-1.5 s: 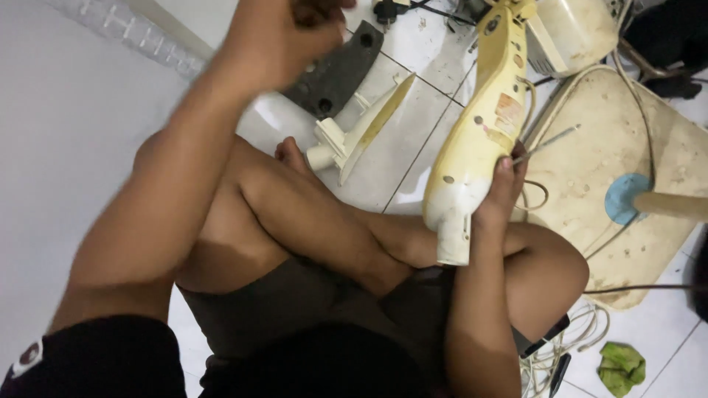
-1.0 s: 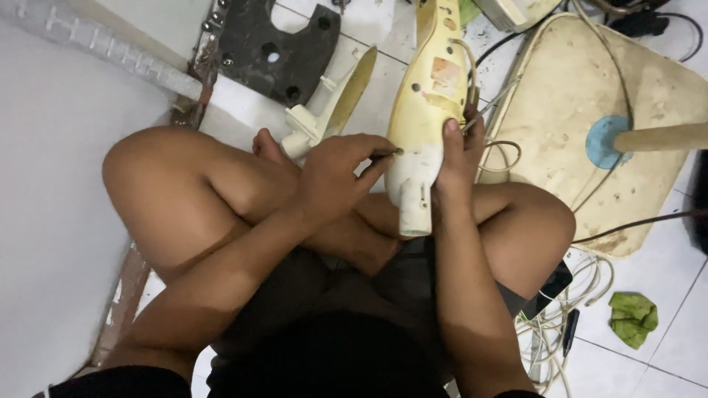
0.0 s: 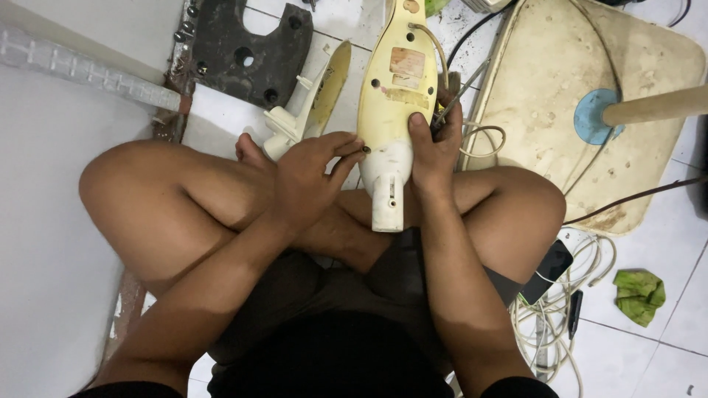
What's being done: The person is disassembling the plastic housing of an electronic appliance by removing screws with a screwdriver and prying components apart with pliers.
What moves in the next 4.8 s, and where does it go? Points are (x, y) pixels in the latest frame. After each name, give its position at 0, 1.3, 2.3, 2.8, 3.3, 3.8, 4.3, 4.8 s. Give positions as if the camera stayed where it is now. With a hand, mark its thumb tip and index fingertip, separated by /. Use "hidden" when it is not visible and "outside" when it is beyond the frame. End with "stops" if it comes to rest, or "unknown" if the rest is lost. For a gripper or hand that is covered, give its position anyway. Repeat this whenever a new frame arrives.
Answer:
yellow and white fan neck housing: (398, 91) (361, 70) (370, 75) (372, 83) (370, 81) (374, 83) (364, 81) (356, 78)
black-handled screwdriver: (449, 108) (404, 194) (350, 137) (365, 148) (372, 143) (377, 145) (375, 142) (366, 144)
left hand: (360, 153)/(355, 139) (338, 86)/(335, 74) (350, 96)/(341, 78) (348, 93)/(352, 82) (344, 90)/(347, 82) (350, 100)/(351, 83) (342, 97)/(342, 83) (331, 95)/(329, 82)
right hand: (419, 115)/(440, 89) (398, 204)/(396, 177) (372, 168)/(367, 149) (371, 159)/(366, 150) (372, 159)/(375, 142) (372, 154)/(373, 142) (376, 147)/(375, 138) (368, 154)/(373, 137)

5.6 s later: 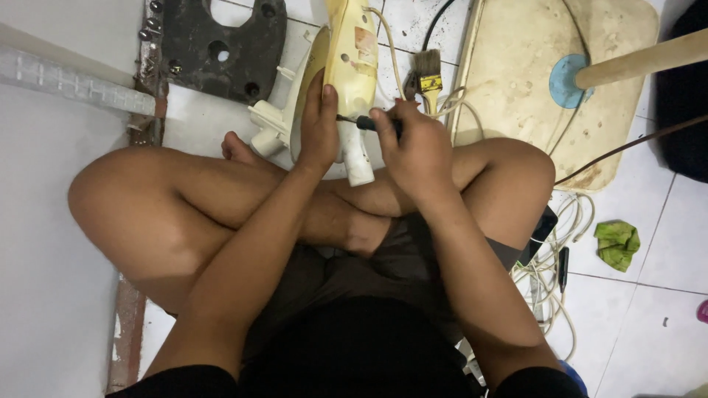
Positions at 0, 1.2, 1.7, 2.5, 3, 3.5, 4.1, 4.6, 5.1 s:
yellow and white fan neck housing: (353, 64) (353, 63) (355, 63) (360, 58) (391, 48) (388, 57) (357, 49) (356, 59) (354, 47)
black-handled screwdriver: (370, 124) (374, 129) (365, 132) (396, 128) hidden hidden (386, 124) (387, 129) (389, 133)
left hand: (327, 90)/(328, 72) (329, 91)/(325, 71) (336, 93)/(330, 71) (333, 87)/(333, 62) (391, 118)/(379, 82) (395, 118)/(385, 76) (324, 86)/(322, 50) (326, 93)/(322, 54) (325, 94)/(330, 45)
right hand: (373, 120)/(389, 117) (379, 136)/(380, 120) (361, 140)/(362, 123) (398, 110)/(389, 102) (389, 104)/(376, 107) (392, 93)/(373, 99) (376, 115)/(376, 104) (361, 108)/(365, 106) (387, 131)/(381, 122)

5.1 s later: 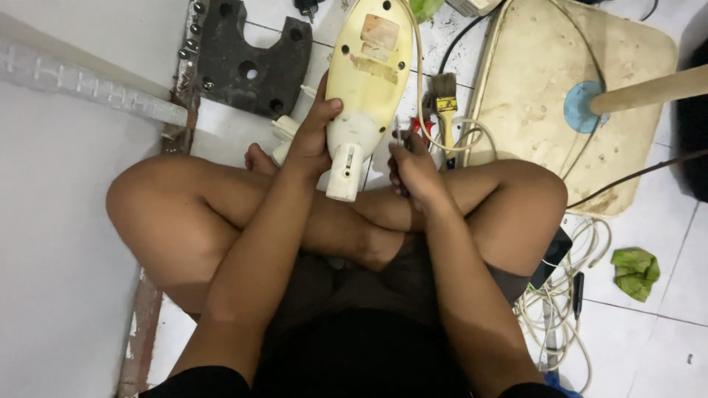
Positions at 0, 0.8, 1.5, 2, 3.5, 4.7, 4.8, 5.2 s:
yellow and white fan neck housing: (368, 69) (390, 76) (394, 75) (397, 77) (350, 62) (318, 69) stops
black-handled screwdriver: (399, 149) (459, 113) (434, 99) (431, 101) hidden (355, 97) (358, 94) (363, 91)
left hand: (340, 110)/(347, 67) (360, 118)/(361, 69) (367, 123)/(364, 68) (371, 122)/(366, 67) (344, 81)/(342, 37) (330, 99)/(297, 85) (336, 98)/(297, 77) (336, 107)/(296, 85)
right hand: (397, 147)/(392, 138) (454, 125)/(455, 101) (447, 109)/(431, 101) (450, 125)/(439, 109) (438, 80)/(434, 69) (351, 100)/(350, 94) (354, 97)/(351, 93) (360, 89)/(361, 89)

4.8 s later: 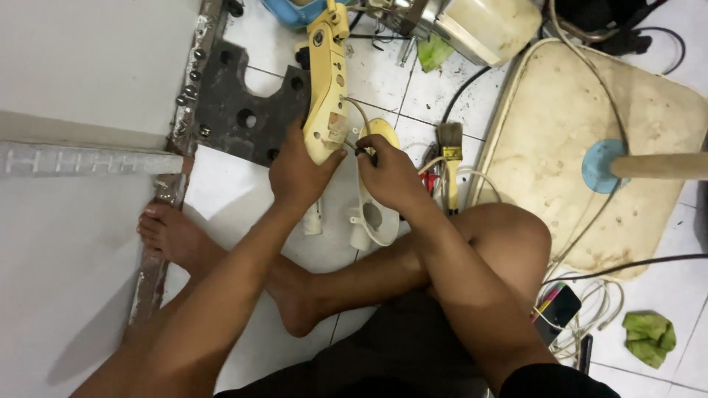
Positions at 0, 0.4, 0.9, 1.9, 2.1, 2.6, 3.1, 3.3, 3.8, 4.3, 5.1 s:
yellow and white fan neck housing: (326, 113) (336, 111) (319, 116) (308, 121) (309, 119) (304, 120) (303, 124) (302, 124) (302, 123) (302, 123) (306, 110)
black-handled screwdriver: (365, 151) (371, 150) (353, 150) (355, 146) (359, 145) (360, 144) (362, 143) (358, 146) (361, 146) (360, 151) (379, 117)
right hand: (361, 158)/(358, 148) (367, 151)/(369, 143) (358, 150)/(367, 175) (364, 135)/(364, 132) (356, 149)/(356, 124) (362, 153)/(360, 117) (355, 141)/(365, 118) (367, 140)/(365, 123) (363, 152)/(359, 117) (353, 160)/(358, 122) (373, 116)/(378, 121)

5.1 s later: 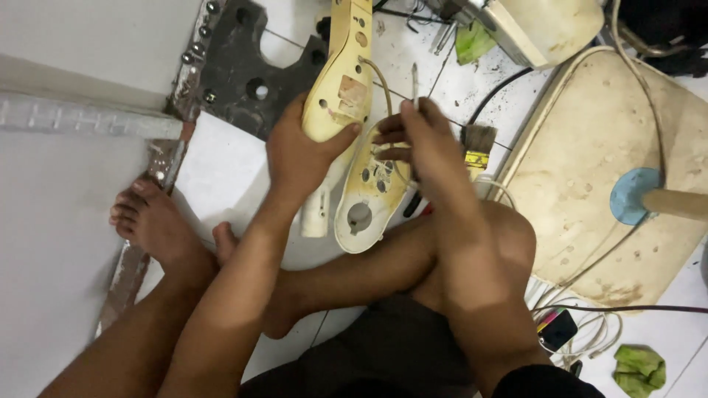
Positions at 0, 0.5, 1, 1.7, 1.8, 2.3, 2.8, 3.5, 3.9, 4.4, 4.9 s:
yellow and white fan neck housing: (338, 102) (419, 112) (352, 103) (347, 126) (347, 128) (346, 132) (336, 133) stops
black-handled screwdriver: (415, 105) (415, 125) (416, 146) (435, 145) (437, 145) (446, 138) (454, 130) (468, 130) (469, 133) (471, 133) (445, 129)
oval yellowed plastic cover: (373, 186) (373, 186) (373, 186) (373, 186) (373, 186) (373, 186) (388, 191) (398, 112) stops
small metal screw: hidden hidden (397, 134) (412, 128) (414, 127) (425, 122) (439, 115) (458, 104) (451, 110) (446, 114) hidden
left hand: (361, 132)/(315, 98) (378, 122)/(400, 104) (355, 126)/(309, 93) (355, 145)/(327, 119) (356, 148)/(323, 116) (342, 161)/(321, 123) (356, 263)/(355, 227) (383, 178)/(372, 127) (383, 201)/(379, 192) (366, 202)/(368, 191) (373, 172)/(372, 171)
right hand: (410, 105)/(411, 107) (389, 111)/(375, 105) (409, 123)/(400, 97) (428, 132)/(432, 87) (430, 130)/(433, 86) (451, 119)/(442, 79) (464, 110)/(460, 80) (468, 112)/(471, 67) (479, 120)/(470, 66) (479, 130)/(466, 62) (441, 114)/(430, 71)

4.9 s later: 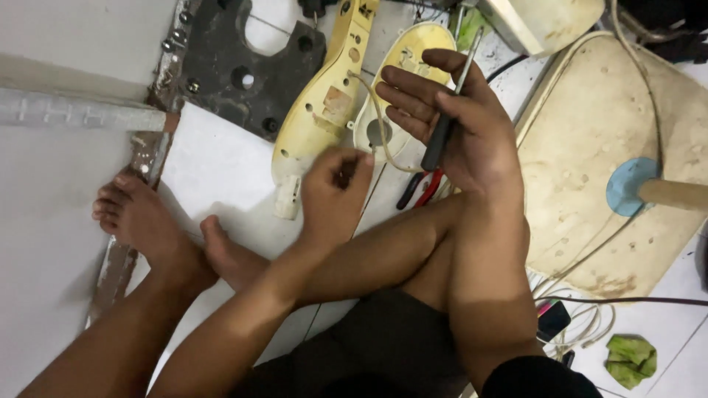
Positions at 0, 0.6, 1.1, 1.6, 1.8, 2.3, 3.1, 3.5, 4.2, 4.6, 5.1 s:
black-handled screwdriver: (446, 119) (442, 122) (469, 120) (470, 115) (466, 115) (465, 117) (463, 116) (461, 109) (440, 125) (435, 127) (445, 113)
small metal screw: hidden hidden hidden hidden hidden (338, 250) hidden hidden (380, 116) (384, 117) hidden
left hand: (371, 164)/(370, 164) (340, 126)/(346, 122) (324, 234)/(325, 237) (334, 250)/(333, 251) (331, 253)/(329, 252) (321, 253)/(316, 254) (326, 256)/(329, 254) (363, 199)/(371, 195) (371, 125)/(377, 115) (375, 129)/(383, 121) (386, 139)/(391, 126)
right hand: (442, 103)/(431, 57) (456, 94)/(457, 66) (487, 86)/(483, 63) (492, 87)/(485, 63) (492, 86)/(487, 62) (490, 88)/(481, 63) (487, 88)/(478, 63) (425, 114)/(423, 98) (392, 130)/(396, 111) (391, 121)/(394, 107) (409, 122)/(407, 113)

